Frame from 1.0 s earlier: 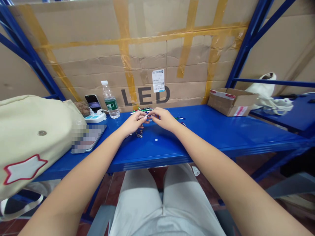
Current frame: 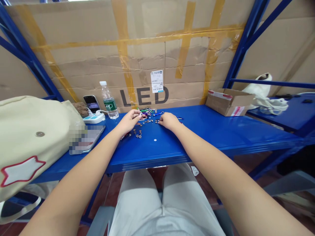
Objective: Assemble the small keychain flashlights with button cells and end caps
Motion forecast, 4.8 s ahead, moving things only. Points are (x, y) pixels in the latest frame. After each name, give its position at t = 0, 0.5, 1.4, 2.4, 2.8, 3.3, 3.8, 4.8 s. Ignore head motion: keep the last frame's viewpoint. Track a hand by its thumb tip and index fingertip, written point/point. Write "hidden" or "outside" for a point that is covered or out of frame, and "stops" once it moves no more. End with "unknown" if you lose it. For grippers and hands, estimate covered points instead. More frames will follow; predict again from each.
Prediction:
purple flashlight body: (140, 115) (145, 119) (144, 117) (140, 114) (142, 117) (142, 119) (137, 113) (142, 122)
left hand: (143, 115)/(142, 114) (148, 120)/(147, 119) (147, 117)/(146, 114) (145, 117)/(141, 110) (146, 119)/(142, 114) (146, 118)/(142, 113) (141, 115)/(138, 111) (145, 123)/(146, 124)
right hand: (159, 122)/(161, 123) (148, 117)/(147, 117) (147, 116)/(146, 116) (156, 118)/(156, 119) (154, 117)/(154, 118) (155, 123)/(153, 124) (143, 131)/(140, 132) (147, 123)/(146, 123)

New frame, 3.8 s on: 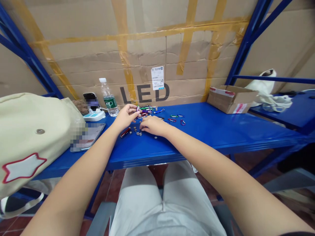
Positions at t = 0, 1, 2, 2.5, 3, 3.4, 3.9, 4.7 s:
purple flashlight body: (137, 111) (142, 120) (148, 115) (151, 114) (148, 114) (147, 116) (143, 112) (157, 128)
left hand: (142, 113)/(138, 108) (146, 120)/(147, 122) (150, 114)/(151, 115) (151, 117)/(152, 117) (150, 114)/(149, 121) (150, 117)/(149, 119) (146, 111)/(145, 112) (164, 130)/(158, 137)
right hand: (143, 129)/(140, 130) (148, 120)/(146, 121) (150, 111)/(152, 117) (151, 112)/(155, 119) (151, 114)/(152, 115) (153, 117)/(153, 119) (172, 114)/(172, 114) (177, 109)/(178, 110)

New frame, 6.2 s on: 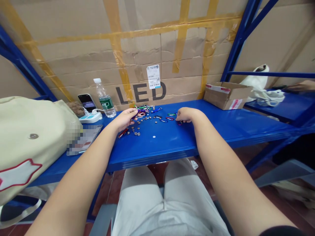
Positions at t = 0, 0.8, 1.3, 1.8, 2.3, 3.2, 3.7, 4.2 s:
purple flashlight body: (134, 115) (140, 118) (140, 114) (143, 115) (146, 114) (143, 116) (151, 103) (161, 98)
end cap with carabiner clip: (179, 122) (174, 123) (154, 118) (147, 116) (150, 115) (149, 115) (160, 103) hidden
left hand: (140, 111)/(140, 112) (145, 113)/(144, 116) (146, 112)/(144, 118) (147, 112)/(144, 119) (148, 113)/(147, 118) (148, 116)/(148, 116) (150, 104)/(151, 103) (124, 105)/(124, 106)
right hand: (177, 121)/(179, 123) (176, 125)/(177, 124) (156, 118)/(157, 118) (147, 118)/(147, 117) (151, 114)/(152, 116) (150, 117)/(153, 120) (162, 102)/(162, 104) (162, 97)/(158, 99)

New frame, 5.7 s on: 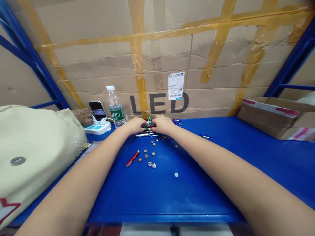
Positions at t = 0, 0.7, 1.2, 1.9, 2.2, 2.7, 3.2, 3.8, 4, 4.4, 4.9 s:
black flashlight body: hidden hidden hidden (135, 142) (138, 148) stops
left hand: (144, 129)/(147, 129) (128, 149)/(130, 149) (150, 129)/(152, 129) (131, 143)/(134, 144) (140, 138)/(142, 141) (150, 124)/(150, 124) (151, 117)/(153, 116) (147, 122)/(149, 122) (144, 122)/(146, 121) (140, 120)/(142, 121) (147, 120)/(151, 122)
right hand: (151, 129)/(154, 126) (161, 123)/(164, 123) (165, 122)/(164, 118) (167, 121)/(167, 121) (167, 122)/(165, 120) (162, 125)/(162, 125) (163, 121)/(161, 121) (156, 127)/(152, 123) (157, 127)/(155, 127) (159, 126)/(159, 126) (160, 126)/(159, 124)

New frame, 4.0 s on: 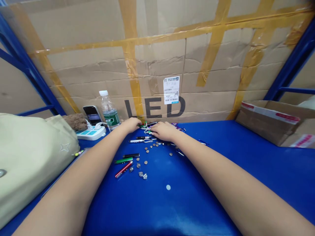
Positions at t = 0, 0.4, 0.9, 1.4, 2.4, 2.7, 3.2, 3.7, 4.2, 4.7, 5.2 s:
black flashlight body: (131, 155) (131, 155) (131, 155) (131, 155) (134, 153) (140, 145) (145, 142) (145, 144) (149, 147) (155, 147) (151, 145)
green keychain flashlight: (141, 126) (137, 125) hidden hidden (130, 136) stops
red keychain flashlight: hidden (147, 124) (147, 124) (148, 124) (141, 132) stops
silver button cell: (171, 154) (171, 154) (171, 154) (171, 154) (171, 154) (171, 154) (171, 154) (172, 155) (167, 150) (159, 142) hidden
left hand: (139, 127)/(142, 126) (135, 125)/(138, 126) (143, 125)/(147, 127) (142, 126)/(141, 128) (134, 158)/(137, 155) (142, 154)/(144, 150) (147, 150)/(150, 144) (148, 153)/(150, 147) (151, 155)/(153, 149) (157, 158)/(160, 151) (152, 153)/(155, 147)
right hand: (152, 133)/(151, 133) (154, 132)/(154, 131) (155, 132)/(154, 129) (156, 119)/(155, 117) (171, 156)/(169, 157) (174, 151)/(169, 152) (182, 139)/(179, 138) (177, 161)/(174, 162) (169, 154)/(167, 155) (162, 147)/(161, 148) (170, 147)/(168, 145)

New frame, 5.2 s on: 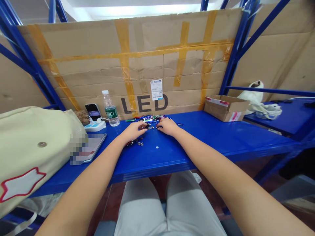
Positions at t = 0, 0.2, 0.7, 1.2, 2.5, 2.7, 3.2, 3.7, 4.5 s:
black flashlight body: (145, 127) (145, 126) (144, 127) (147, 126) (144, 125) (144, 126) (144, 124) (139, 120) (146, 126)
left hand: (146, 130)/(148, 127) (146, 130)/(148, 128) (146, 131)/(147, 129) (148, 131)/(150, 128) (147, 129)/(148, 126) (146, 129)/(148, 126) (147, 129)/(146, 122) (142, 123)/(140, 116) (147, 129)/(150, 126)
right hand: (159, 128)/(157, 127) (158, 128)/(157, 129) (156, 129)/(156, 130) (151, 123)/(151, 125) (155, 128)/(152, 128) (155, 128)/(155, 128) (154, 125)/(151, 125) (144, 140)/(141, 138) (152, 124)/(153, 127)

